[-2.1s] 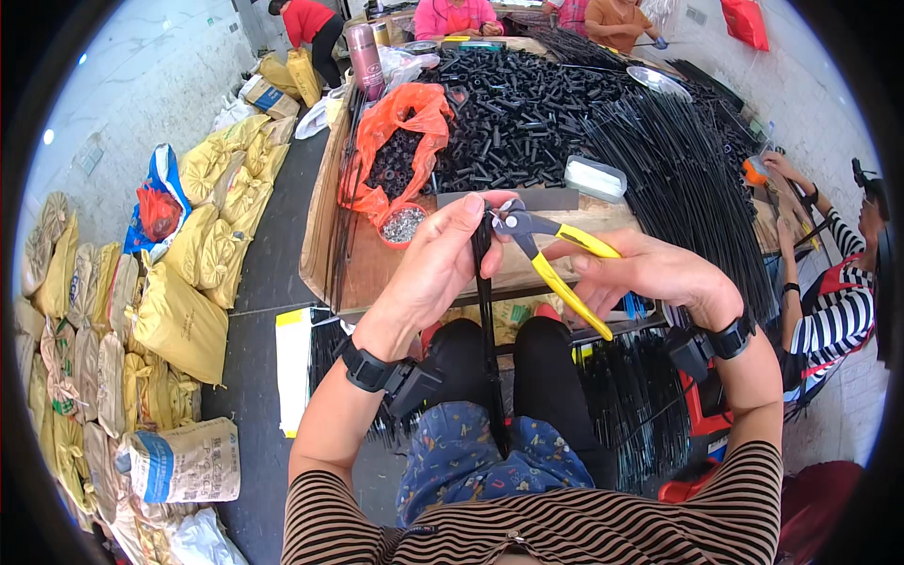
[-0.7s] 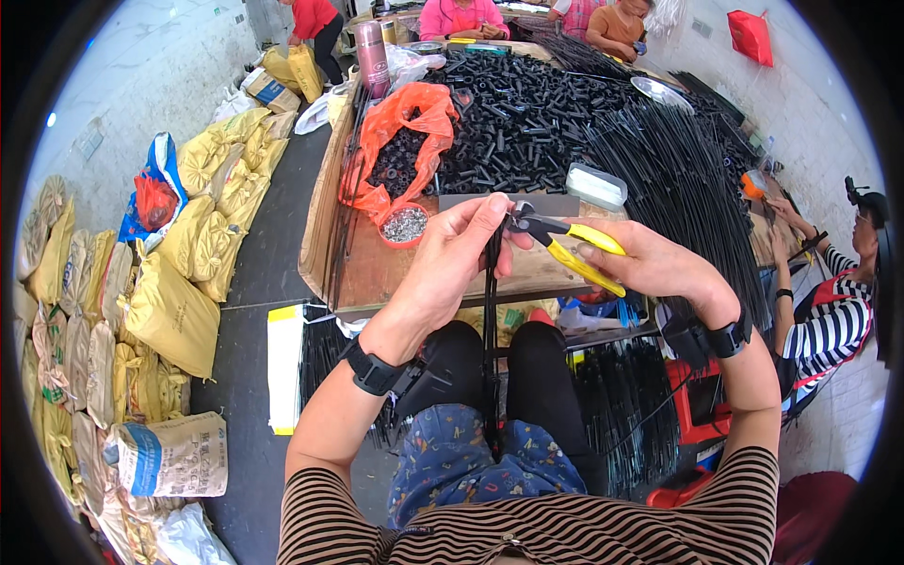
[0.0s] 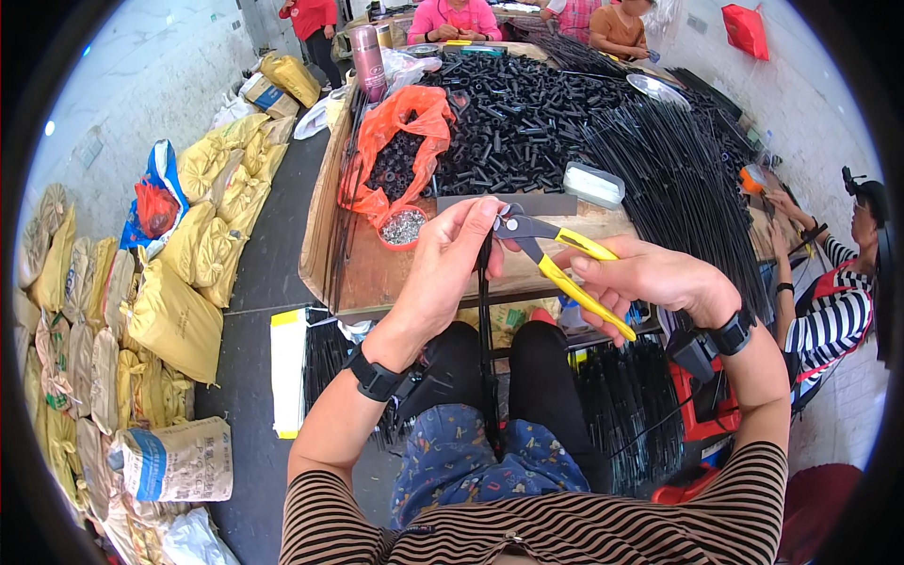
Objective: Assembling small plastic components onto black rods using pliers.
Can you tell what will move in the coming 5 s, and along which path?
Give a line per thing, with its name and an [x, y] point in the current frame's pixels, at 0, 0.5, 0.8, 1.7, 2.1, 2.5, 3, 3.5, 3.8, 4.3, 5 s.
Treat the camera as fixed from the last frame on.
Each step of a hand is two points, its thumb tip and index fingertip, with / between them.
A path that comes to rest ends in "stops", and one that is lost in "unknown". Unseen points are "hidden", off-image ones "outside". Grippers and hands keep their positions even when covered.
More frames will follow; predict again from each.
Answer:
yellow-handled pliers: [554, 253] [538, 251] [485, 214] [417, 199] [395, 210] [395, 206] [428, 183] [482, 176] stops
bundle of black rods with hub: [486, 325] [457, 330] [424, 330] [404, 333] [400, 335] [398, 332] [420, 326] [453, 323] stops
left hand: [488, 201]/[513, 216] [413, 197]/[455, 202] [370, 216]/[407, 215] [350, 237]/[379, 231] [347, 241]/[374, 236] [349, 241]/[376, 236] [380, 225]/[404, 220] [424, 214]/[454, 210] [429, 214]/[461, 205] stops
right hand: [573, 264]/[551, 275] [543, 270]/[541, 277] [485, 255]/[489, 246] [428, 229]/[435, 215] [418, 228]/[413, 211] [416, 223]/[415, 209] [416, 220]/[410, 206] [455, 227]/[449, 205] [459, 226]/[454, 202] stops

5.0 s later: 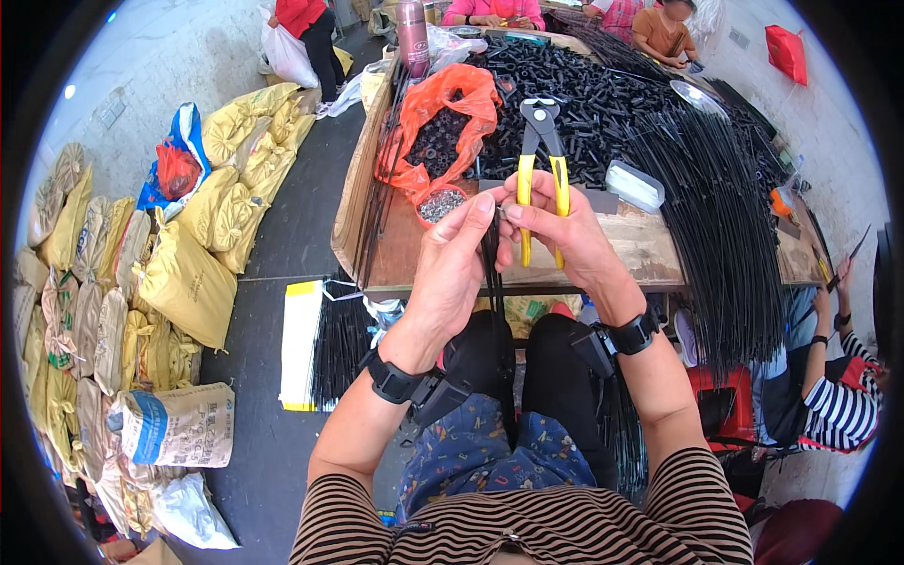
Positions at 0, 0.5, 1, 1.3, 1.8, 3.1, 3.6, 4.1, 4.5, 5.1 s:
yellow-handled pliers: [542, 164] [550, 164] [576, 218] [572, 256] [580, 247] [619, 251] [631, 245] [640, 247] stops
bundle of black rods with hub: [497, 314] [498, 316] [495, 316] [499, 319] [502, 320] [507, 300] [277, 333] [330, 350] hidden hidden
left hand: [483, 198]/[514, 191] [490, 199]/[518, 195] [479, 192]/[514, 198] [486, 193]/[515, 209] [494, 195]/[523, 212] [527, 353]/[522, 355] [286, 334]/[287, 341] [342, 328]/[331, 327] [363, 389]/[359, 385] [401, 383]/[401, 373]
right hand: [512, 207]/[504, 188] [511, 210]/[509, 188] [567, 220]/[564, 248] [563, 256]/[571, 282] [572, 243]/[560, 249] [628, 251]/[634, 234] [639, 252]/[655, 242] [660, 233]/[676, 232] [674, 252]/[676, 249] [674, 216]/[673, 233]

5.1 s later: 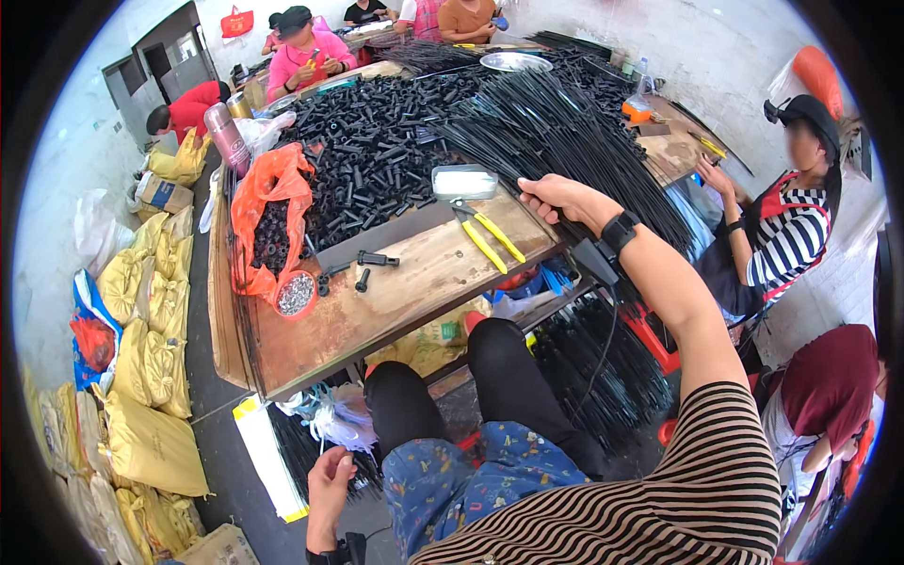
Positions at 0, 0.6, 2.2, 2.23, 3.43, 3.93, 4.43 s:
bunch of hinged black rods: [525, 186] [520, 136] [388, 167] [386, 173] [380, 188] stops
left hand: [346, 459]/[345, 450] [384, 438]/[383, 423] [357, 129]/[373, 143] [348, 133]/[364, 142] [367, 141]/[358, 152] [382, 142]/[363, 144] [387, 149]/[366, 151]
right hand: [519, 185]/[525, 202] [503, 109]/[499, 127] [435, 134]/[424, 153] [447, 122]/[435, 141] [424, 174]/[418, 191] [417, 190]/[407, 208] [413, 200]/[402, 216]

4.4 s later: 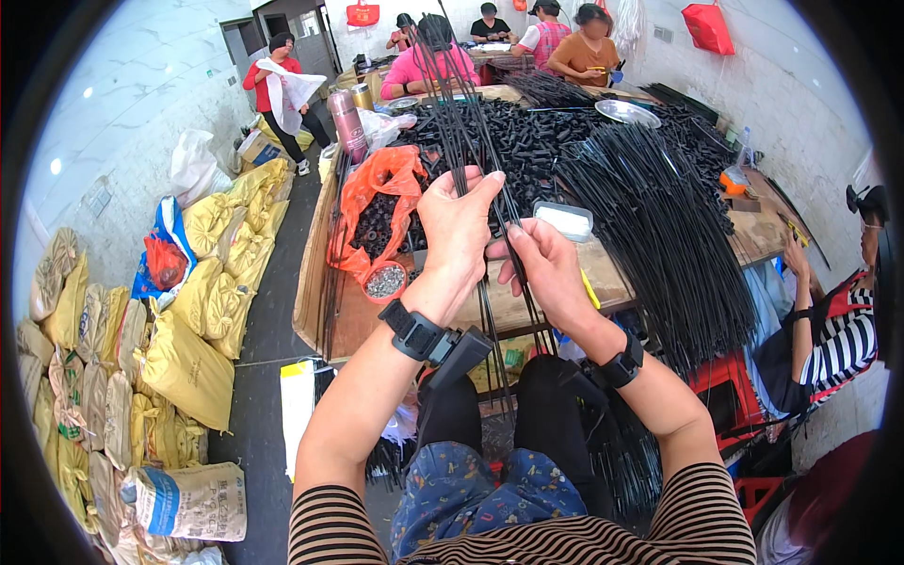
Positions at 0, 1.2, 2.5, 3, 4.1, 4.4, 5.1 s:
bunch of hinged black rods: [486, 215] [459, 242] [502, 267] [495, 293] [495, 315] [498, 313] [500, 299]
left hand: [500, 176]/[481, 173] [475, 157]/[487, 161] [512, 249]/[524, 247] [502, 332]/[515, 330] [500, 360]/[502, 349] [493, 370]/[484, 358] [512, 364]/[515, 294]
right hand: [513, 227]/[501, 238] [660, 198]/[663, 199] [501, 254]/[496, 252] [505, 225]/[498, 219] [614, 259]/[621, 259] [579, 230]/[580, 231] [569, 218]/[569, 216]

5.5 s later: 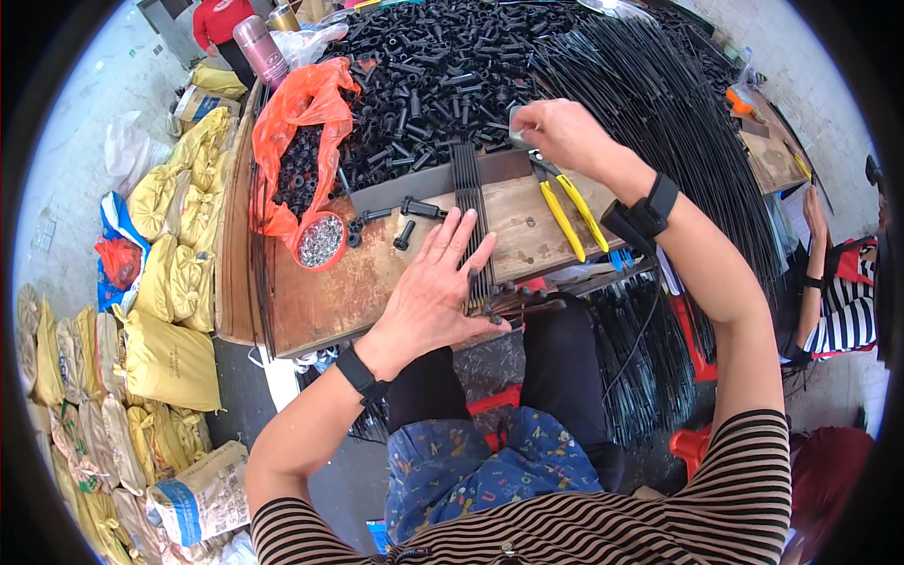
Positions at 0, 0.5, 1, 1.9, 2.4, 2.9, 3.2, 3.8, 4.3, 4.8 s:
right hand: [529, 129]/[519, 126] [524, 143]/[512, 141] [526, 151]/[513, 147] [521, 150]/[512, 147] [510, 143]/[505, 143] [504, 145]/[498, 146] [502, 145]/[498, 144] [496, 146]/[487, 140] [506, 142]/[490, 129] [554, 123]/[552, 123]

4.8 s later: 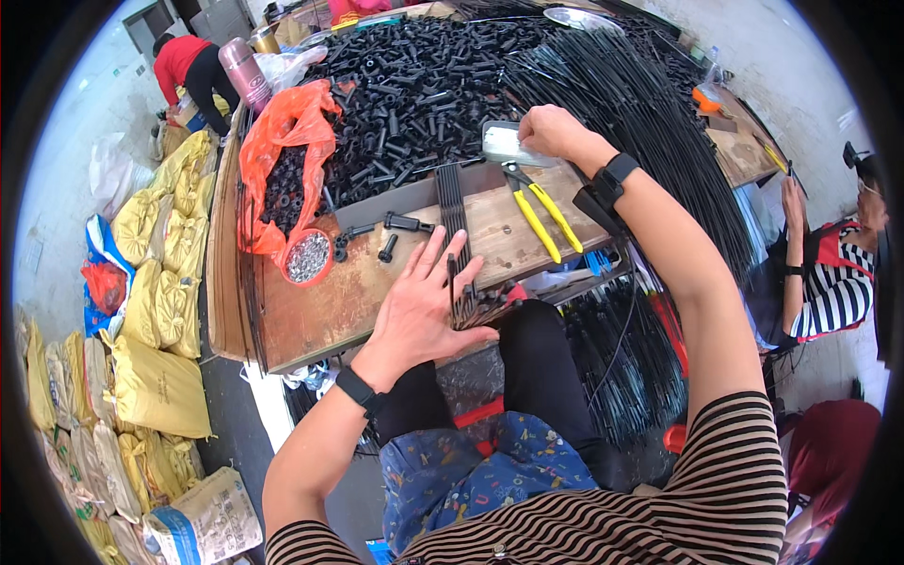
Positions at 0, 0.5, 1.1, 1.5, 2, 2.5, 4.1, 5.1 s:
right hand: [525, 136]/[524, 136] [502, 148]/[503, 145] [495, 156]/[490, 157] [491, 156]/[488, 157] [494, 159]/[491, 159] [495, 162]/[491, 161] [481, 159]/[468, 157] [504, 133]/[500, 133]

